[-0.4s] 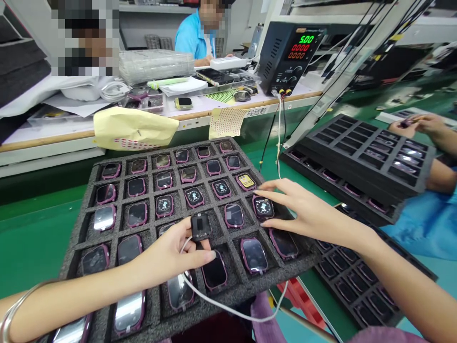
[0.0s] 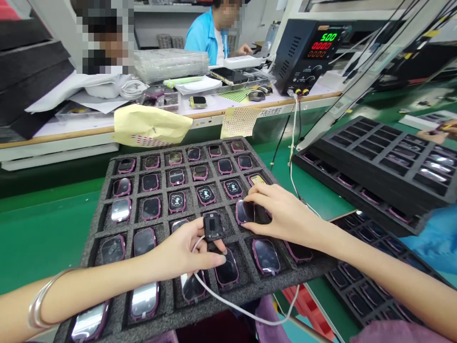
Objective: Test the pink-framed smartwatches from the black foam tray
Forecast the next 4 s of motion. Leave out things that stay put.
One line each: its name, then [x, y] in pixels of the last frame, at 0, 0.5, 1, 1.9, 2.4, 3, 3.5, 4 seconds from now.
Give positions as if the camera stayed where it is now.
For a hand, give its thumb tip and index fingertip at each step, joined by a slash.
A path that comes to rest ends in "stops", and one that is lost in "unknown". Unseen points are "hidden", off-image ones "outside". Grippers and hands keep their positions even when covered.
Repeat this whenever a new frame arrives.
black charging dock with white cable: [213, 226] hidden hidden [195, 230] [186, 230] hidden hidden hidden
pink-framed smartwatch: [245, 212] [210, 228] [212, 235] [245, 212] stops
pink-framed smartwatch: hidden hidden hidden [212, 223] [210, 222] [180, 233] stops
left hand: [228, 259]/[221, 241] [223, 234]/[221, 231] [221, 241]/[224, 235] [213, 249]/[208, 237] [200, 256]/[196, 242] [195, 237]/[196, 234] [197, 242]/[198, 233] [194, 241]/[201, 229]
right hand: [245, 221]/[245, 206] [217, 234]/[205, 219] [212, 245]/[208, 222] [248, 222]/[242, 203] [211, 230]/[210, 214] [186, 242]/[179, 222] [184, 246]/[176, 223] [185, 247]/[178, 224]

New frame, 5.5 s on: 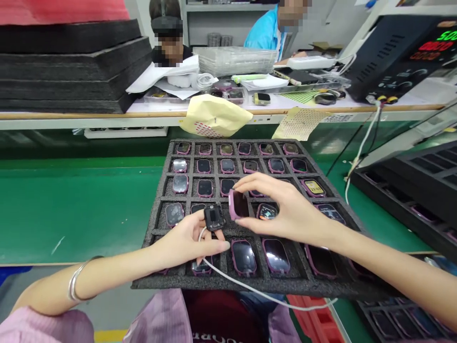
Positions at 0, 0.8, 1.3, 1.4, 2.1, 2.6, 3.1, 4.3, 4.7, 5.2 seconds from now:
black charging dock with white cable: [214, 216] hidden hidden hidden hidden [211, 224] [186, 217] hidden hidden hidden
pink-framed smartwatch: [239, 205] [216, 227] [217, 229] [217, 229] [217, 230] [224, 223] hidden [238, 207] stops
pink-framed smartwatch: [198, 210] [198, 210] [198, 210] [198, 210] [198, 210] [198, 210] [201, 211] [189, 221] stops
left hand: [230, 244]/[221, 229] [230, 232]/[225, 229] [229, 236]/[232, 227] [230, 237]/[232, 227] [229, 237]/[230, 229] [234, 254]/[230, 226] [196, 233]/[196, 226] [199, 226]/[200, 222] stops
right hand: [238, 217]/[234, 198] [219, 237]/[211, 216] [219, 242]/[212, 219] [218, 242]/[212, 219] [220, 242]/[213, 221] [227, 232]/[222, 212] [204, 224]/[202, 212] [195, 229]/[181, 215] stops

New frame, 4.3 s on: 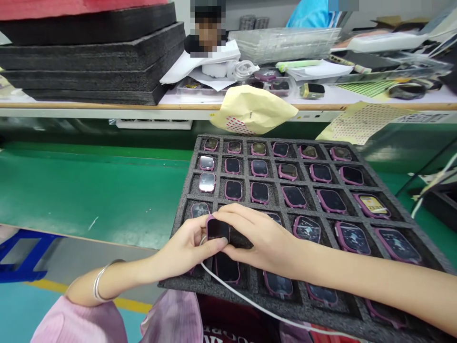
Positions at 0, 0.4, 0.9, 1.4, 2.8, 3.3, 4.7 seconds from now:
pink-framed smartwatch: [218, 230] [220, 231] [220, 232] [219, 236] [220, 240] [234, 219] hidden
pink-framed smartwatch: [200, 211] [200, 211] [200, 211] [200, 211] [200, 211] [200, 211] [192, 239]
left hand: [232, 239]/[230, 233] [234, 239]/[231, 236] [231, 239]/[231, 235] [229, 243]/[230, 237] [229, 256]/[229, 240] [211, 261]/[212, 247] [208, 247]/[204, 245]
right hand: [224, 239]/[211, 222] [223, 242]/[213, 223] [223, 242]/[213, 224] [223, 246]/[214, 226] [224, 249]/[216, 225] [228, 225]/[222, 211] [203, 248]/[189, 229]

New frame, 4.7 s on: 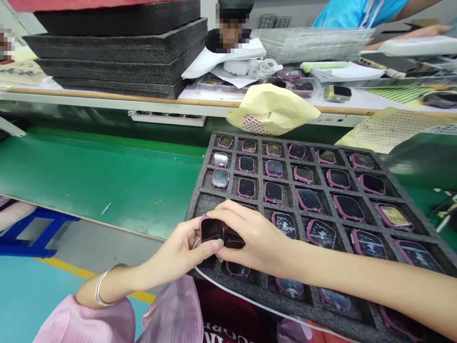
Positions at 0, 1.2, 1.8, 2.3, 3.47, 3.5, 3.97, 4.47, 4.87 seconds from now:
black charging dock with white cable: hidden [180, 255] [164, 270] hidden hidden hidden hidden [177, 251] [198, 302]
pink-framed smartwatch: [211, 231] [211, 204] [207, 203] stops
pink-framed smartwatch: hidden [197, 253] [190, 244] [196, 242] [197, 254] [197, 255] [198, 253] [201, 226] [194, 246]
pink-framed smartwatch: [238, 268] [238, 268] [238, 268] [238, 268] [238, 268] [238, 268] [238, 268] [238, 268] [232, 254]
left hand: [224, 240]/[219, 238] [201, 264]/[191, 255] [181, 300]/[181, 267] [212, 246]/[210, 237] [206, 257]/[208, 250] [206, 258]/[209, 250] [206, 259]/[210, 247] [192, 265]/[191, 247] outside/[212, 319]
right hand: [217, 241]/[206, 221] [208, 215]/[210, 195] [199, 246]/[198, 233] [207, 250]/[191, 228] [199, 271]/[190, 241] [199, 271]/[190, 241] [199, 271]/[191, 244] [193, 250]/[195, 226] [219, 261]/[217, 244]

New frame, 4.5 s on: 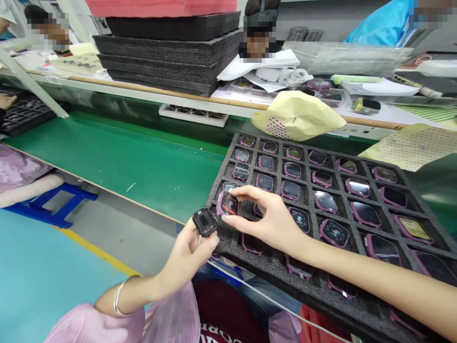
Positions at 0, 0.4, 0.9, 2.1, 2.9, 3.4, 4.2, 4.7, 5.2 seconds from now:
black charging dock with white cable: [205, 222] [226, 258] [247, 226] hidden hidden hidden [279, 235] [290, 235] hidden
pink-framed smartwatch: [228, 204] [217, 227] stops
pink-framed smartwatch: [252, 243] [252, 234] [279, 215] [266, 254] [266, 256] [266, 256] hidden hidden hidden
pink-framed smartwatch: [298, 267] [298, 267] [298, 267] hidden hidden hidden [299, 263] [337, 259] [288, 246]
left hand: [219, 234]/[217, 222] [243, 291]/[238, 272] [276, 252]/[260, 231] [284, 261]/[281, 256] [282, 263]/[277, 261] [284, 265]/[277, 263] [305, 268]/[294, 248] [322, 281]/[306, 249] [310, 259]/[305, 248]
right hand: [222, 221]/[225, 202] [241, 236]/[239, 223] [273, 230]/[270, 215] [272, 267]/[261, 240] [270, 278]/[262, 240] [270, 275]/[263, 240] [306, 276]/[302, 248] [333, 274]/[326, 245] [298, 258]/[287, 233]

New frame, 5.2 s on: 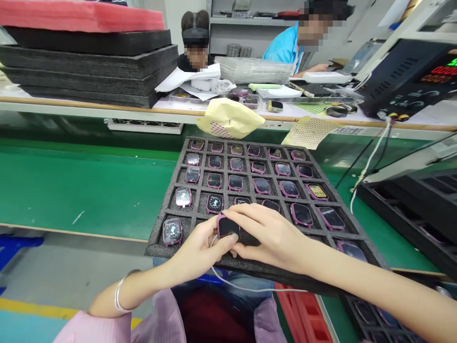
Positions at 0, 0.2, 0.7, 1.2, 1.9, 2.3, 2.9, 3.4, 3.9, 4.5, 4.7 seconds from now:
black charging dock with white cable: hidden hidden hidden hidden [220, 223] [253, 229] [247, 230] hidden hidden hidden hidden
pink-framed smartwatch: [228, 229] [230, 231] [230, 234] [231, 235] [249, 232] hidden hidden hidden hidden hidden hidden
pink-framed smartwatch: hidden hidden hidden hidden [279, 242] [280, 247] [267, 240] [262, 237] [261, 240] stops
left hand: [240, 234]/[241, 227] [241, 236]/[241, 233] [240, 239]/[245, 232] [240, 240]/[241, 237] [241, 238]/[233, 227] [271, 248]/[261, 238] [277, 258]/[268, 232] [272, 249]/[268, 241] [272, 248]/[266, 252] stops
right hand: [234, 237]/[223, 218] [232, 243]/[224, 221] [230, 251]/[224, 220] [230, 252]/[226, 221] [249, 245]/[243, 222] [278, 259]/[275, 238] [264, 251]/[257, 228] [269, 245]/[256, 227] [260, 253]/[256, 233] [258, 257]/[256, 232] [259, 257]/[256, 233]

